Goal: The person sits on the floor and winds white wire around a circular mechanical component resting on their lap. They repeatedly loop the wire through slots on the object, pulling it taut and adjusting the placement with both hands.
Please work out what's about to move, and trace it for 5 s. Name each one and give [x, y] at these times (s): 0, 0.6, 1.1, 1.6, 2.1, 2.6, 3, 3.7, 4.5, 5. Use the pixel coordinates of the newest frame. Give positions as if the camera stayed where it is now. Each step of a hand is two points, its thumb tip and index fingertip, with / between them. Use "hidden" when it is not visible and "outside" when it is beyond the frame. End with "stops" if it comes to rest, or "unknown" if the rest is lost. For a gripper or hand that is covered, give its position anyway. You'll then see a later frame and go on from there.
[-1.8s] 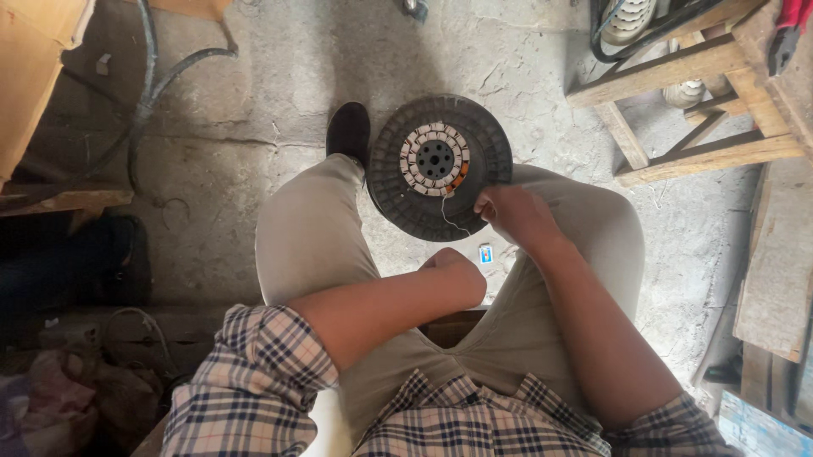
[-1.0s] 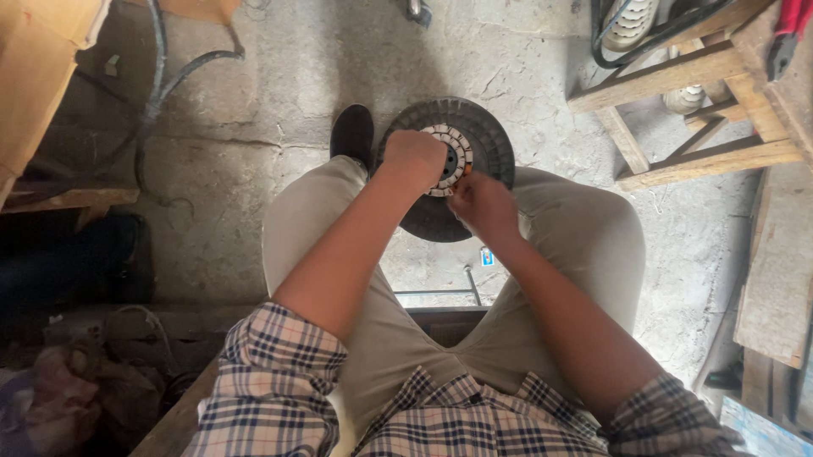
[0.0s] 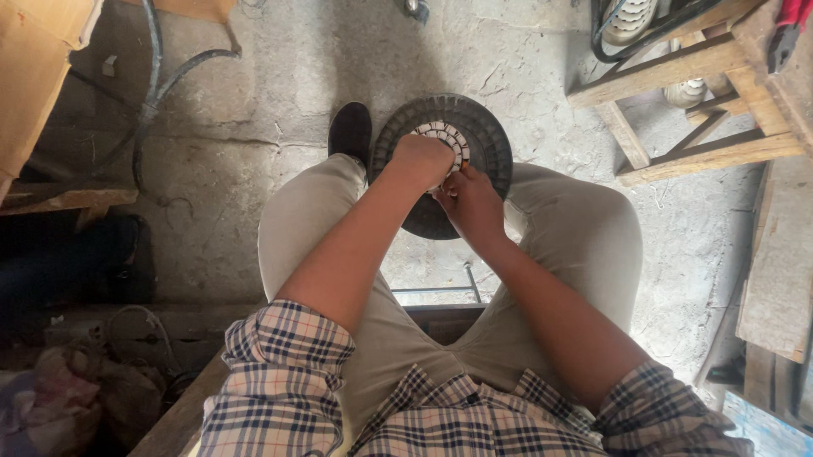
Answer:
white binding string: [441, 192] [519, 206] [417, 220] [429, 213] [430, 214] [428, 214] [445, 197] [427, 221] [441, 190] [446, 219]
left hand: [432, 170]/[433, 167] [437, 170]/[443, 172] [445, 168]/[445, 171] [455, 158]/[455, 155] [434, 162]/[438, 159] [437, 171]/[434, 163] [429, 158]/[431, 157] [442, 164]/[439, 166] [435, 167]/[436, 161] [432, 158]/[434, 159]
right hand: [434, 195]/[448, 189] [626, 238]/[594, 248] [480, 286]/[467, 269] [462, 209]/[466, 191] [444, 194]/[447, 192] [441, 197]/[447, 188] [497, 159]/[477, 182] [478, 280]/[474, 269] [442, 194]/[449, 189] [443, 196]/[449, 186]

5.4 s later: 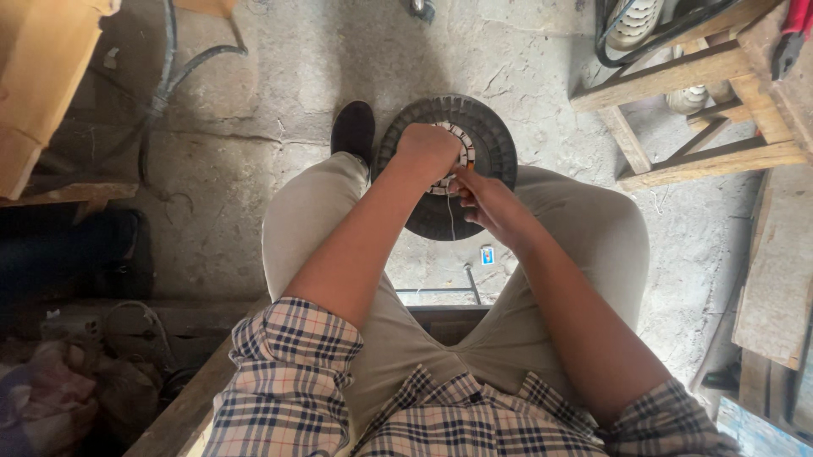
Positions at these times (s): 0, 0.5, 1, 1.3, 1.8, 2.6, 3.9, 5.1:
white binding string: [451, 216] [555, 191] [439, 217] [439, 217] [455, 213] [444, 220] [465, 196] [473, 199]
round motor stator with coils: [441, 157] [442, 152] [440, 154] [438, 154] [441, 157] [441, 158] [449, 149] [461, 141]
left hand: [441, 164]/[437, 159] [442, 166]/[440, 169] [442, 155]/[441, 157] [441, 156]/[442, 156] [440, 160]/[443, 161] [440, 168]/[441, 164] [455, 177]/[459, 171] [464, 276]/[466, 275]
right hand: [459, 170]/[453, 190] [692, 351]/[627, 300] [477, 269]/[470, 253] [444, 199]/[462, 194] [454, 239]/[463, 246] [448, 189]/[455, 190] [526, 155]/[498, 179] [486, 214]/[498, 221]

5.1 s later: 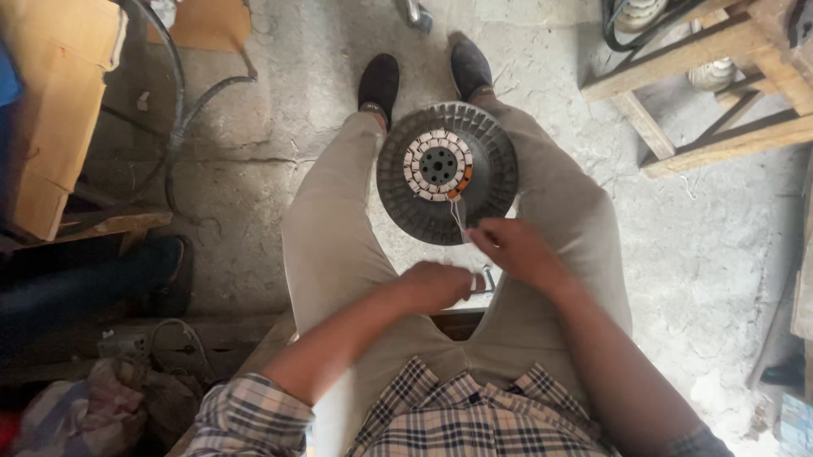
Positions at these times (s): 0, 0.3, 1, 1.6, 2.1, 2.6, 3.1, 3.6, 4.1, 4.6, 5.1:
white binding string: [460, 220] [452, 218] [454, 230] [453, 228] [461, 232] [442, 213] [453, 225] [440, 366] [452, 241] stops
round motor stator with coils: [438, 165] [438, 165] [432, 182] stops
left hand: [455, 297]/[458, 295] [435, 247]/[443, 245] [407, 198]/[396, 166] [404, 196]/[400, 177] [417, 202]/[420, 186] [429, 213]/[434, 208] [433, 223]/[435, 200] [458, 269]/[463, 268] [445, 294]/[459, 273] [446, 256]/[441, 253] [443, 242]/[428, 239]
right hand: [471, 236]/[485, 241] [470, 226]/[475, 206] [460, 197]/[464, 175] [455, 212]/[461, 210] [473, 207]/[480, 200] [453, 217]/[457, 217] [473, 235]/[477, 257] [513, 432]/[510, 427] [455, 223]/[460, 221] [453, 219]/[462, 219] [454, 218]/[457, 215]

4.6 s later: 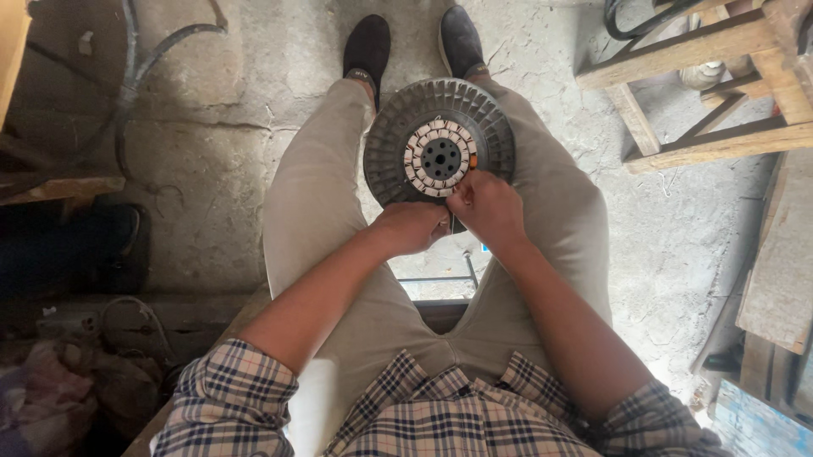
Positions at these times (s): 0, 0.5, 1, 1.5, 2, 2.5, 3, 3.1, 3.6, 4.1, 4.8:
white binding string: [450, 218] [453, 215] [451, 206] [499, 283] [450, 217] [452, 215] stops
left hand: [447, 233]/[441, 229] [445, 218]/[429, 215] [447, 208]/[435, 189] [466, 231]/[475, 211] [426, 267]/[451, 248] [435, 259]/[435, 247] [437, 258]/[433, 248] [437, 258]/[433, 247] [437, 257]/[432, 248] [437, 257]/[432, 247] [441, 199]/[434, 187]
right hand: [457, 194]/[466, 195] [458, 193]/[461, 190] [469, 186]/[467, 214] outside [483, 246]/[476, 222] [459, 199]/[459, 193] [466, 201]/[460, 186] [463, 193]/[461, 187] [461, 199]/[460, 192] [461, 203]/[453, 189] [464, 191]/[458, 177]

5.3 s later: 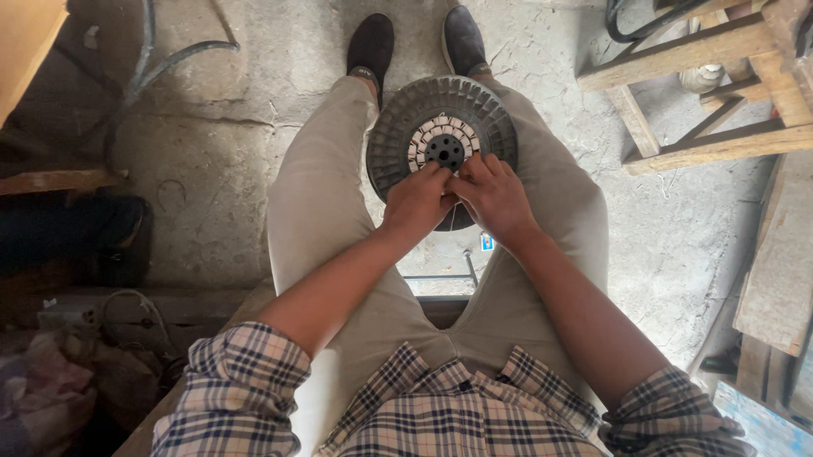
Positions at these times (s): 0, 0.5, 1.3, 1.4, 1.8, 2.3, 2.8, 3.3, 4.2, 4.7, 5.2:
white binding string: [452, 216] [455, 211] [490, 210] [482, 207] [440, 211] [450, 203] [439, 210] [439, 212] [437, 219] [440, 211] [445, 212]
left hand: [459, 200]/[450, 185] [458, 184]/[455, 174] [495, 343]/[500, 350] [477, 276]/[473, 270] [429, 269]/[415, 263] [438, 220]/[435, 221] [446, 187]/[422, 167] [446, 190]/[420, 164] [440, 192]/[419, 166] [437, 189]/[422, 164] [431, 186]/[432, 169]
right hand: [460, 196]/[453, 191] [461, 193]/[462, 177] [504, 163]/[498, 157] [517, 177]/[510, 168] [474, 256]/[455, 248] [458, 201]/[461, 193] [452, 194]/[457, 189] [454, 195]/[460, 191] [448, 197]/[459, 197] [462, 182]/[475, 170] [453, 181]/[455, 157]

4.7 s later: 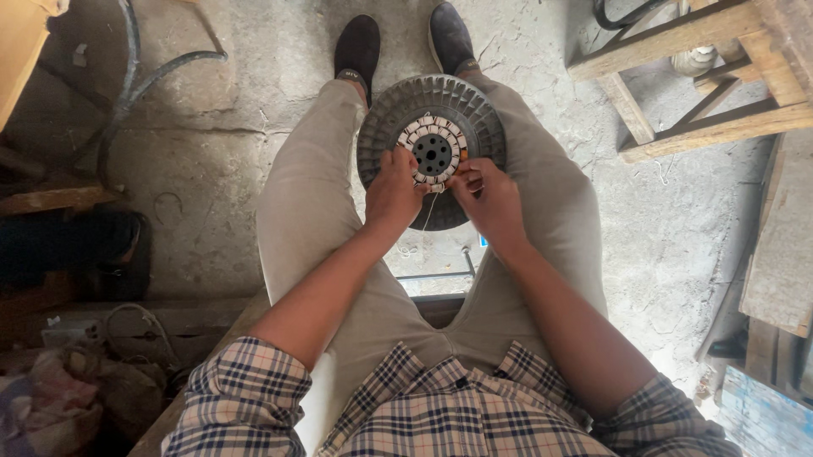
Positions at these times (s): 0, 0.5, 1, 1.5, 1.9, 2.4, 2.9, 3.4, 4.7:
white binding string: [431, 211] [436, 211] [433, 206] [461, 219] [508, 259] [421, 212] [425, 215] [430, 212] [442, 195]
left hand: [427, 188]/[410, 164] [421, 185]/[420, 168] [454, 176]/[454, 164] [461, 333]/[495, 322] [434, 281]/[436, 276] [411, 272]/[438, 281] [411, 277]/[437, 280] [415, 261]/[430, 267] [423, 178]/[425, 168]
right hand: [451, 180]/[464, 168] [442, 179]/[443, 155] [465, 168]/[465, 166] [476, 144]/[438, 148] outside/[744, 304] [459, 240]/[456, 238] [443, 192]/[451, 189] [453, 195]/[461, 190] [505, 155]/[470, 177]

